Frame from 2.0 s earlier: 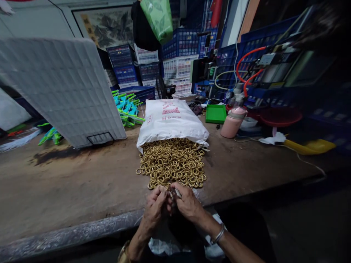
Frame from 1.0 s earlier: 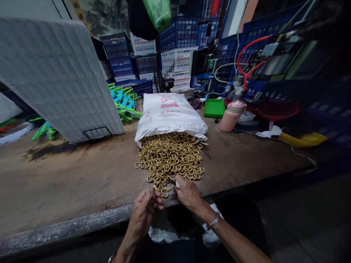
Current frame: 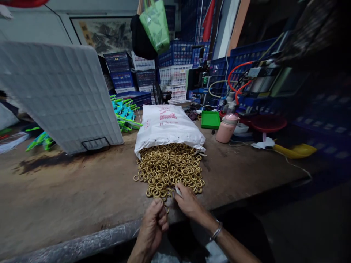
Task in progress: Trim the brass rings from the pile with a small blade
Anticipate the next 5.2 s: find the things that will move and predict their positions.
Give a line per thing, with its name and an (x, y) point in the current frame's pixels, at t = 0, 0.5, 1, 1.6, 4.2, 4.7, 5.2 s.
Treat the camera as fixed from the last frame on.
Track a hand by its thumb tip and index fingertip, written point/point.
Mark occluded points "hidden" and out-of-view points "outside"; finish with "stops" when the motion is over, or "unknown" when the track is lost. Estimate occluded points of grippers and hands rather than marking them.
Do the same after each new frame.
small blade with white-wrapped handle: (178, 191) (180, 190) (179, 194) (176, 203) hidden hidden hidden
left hand: (163, 201)/(161, 206) (173, 200)/(175, 199) (171, 200)/(172, 207) (169, 198)/(168, 206) unknown
right hand: (177, 193)/(176, 195) (173, 199)/(174, 199) (171, 192)/(175, 202) (176, 205)/(172, 206) unknown

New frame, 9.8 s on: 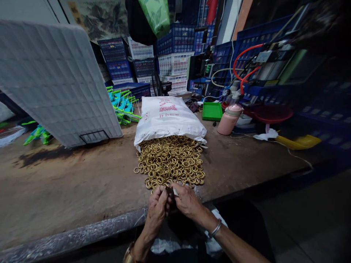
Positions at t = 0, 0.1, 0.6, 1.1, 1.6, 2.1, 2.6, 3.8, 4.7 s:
small blade with white-wrapped handle: (174, 191) (175, 192) (172, 183) (171, 181) (176, 184) (177, 187) (178, 191) (164, 176) (175, 183)
handful of brass rings: (167, 194) (167, 195) (162, 215) (159, 209) (164, 197) (164, 197) (166, 197) (157, 211) (155, 195)
left hand: (168, 187)/(167, 196) (169, 190)/(168, 199) (163, 197)/(167, 202) (162, 195)/(164, 197) (169, 192)/(172, 189) (169, 194)/(171, 197) (166, 191)/(166, 198) (161, 195)/(163, 197) (163, 188)/(165, 191)
right hand: (179, 196)/(172, 195) (180, 196)/(173, 193) (174, 186)/(173, 183) (177, 184)/(173, 182) (170, 192)/(171, 193) (169, 187)/(173, 194) (172, 189)/(173, 196) (171, 179)/(166, 173) (165, 184)/(167, 188)

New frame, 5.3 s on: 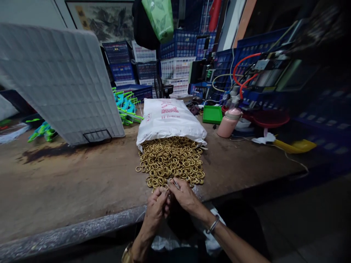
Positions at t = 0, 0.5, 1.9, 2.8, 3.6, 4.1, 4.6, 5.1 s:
small blade with white-wrapped handle: (175, 185) (172, 190) (152, 165) (168, 168) (171, 169) (172, 167) (167, 176) (171, 169)
handful of brass rings: (166, 196) (161, 196) (140, 196) (161, 181) (163, 182) (160, 185) (162, 185) (158, 185)
left hand: (168, 190)/(167, 197) (166, 187)/(164, 196) (142, 184)/(143, 185) (161, 169)/(161, 173) (165, 174)/(165, 174) (162, 171)/(162, 176) stops
right hand: (169, 182)/(171, 191) (177, 196)/(169, 192) (155, 167)/(154, 164) (164, 167)/(163, 169) (164, 168)/(166, 173) (167, 167)/(166, 172) (173, 179)/(167, 176) (166, 168)/(164, 174)

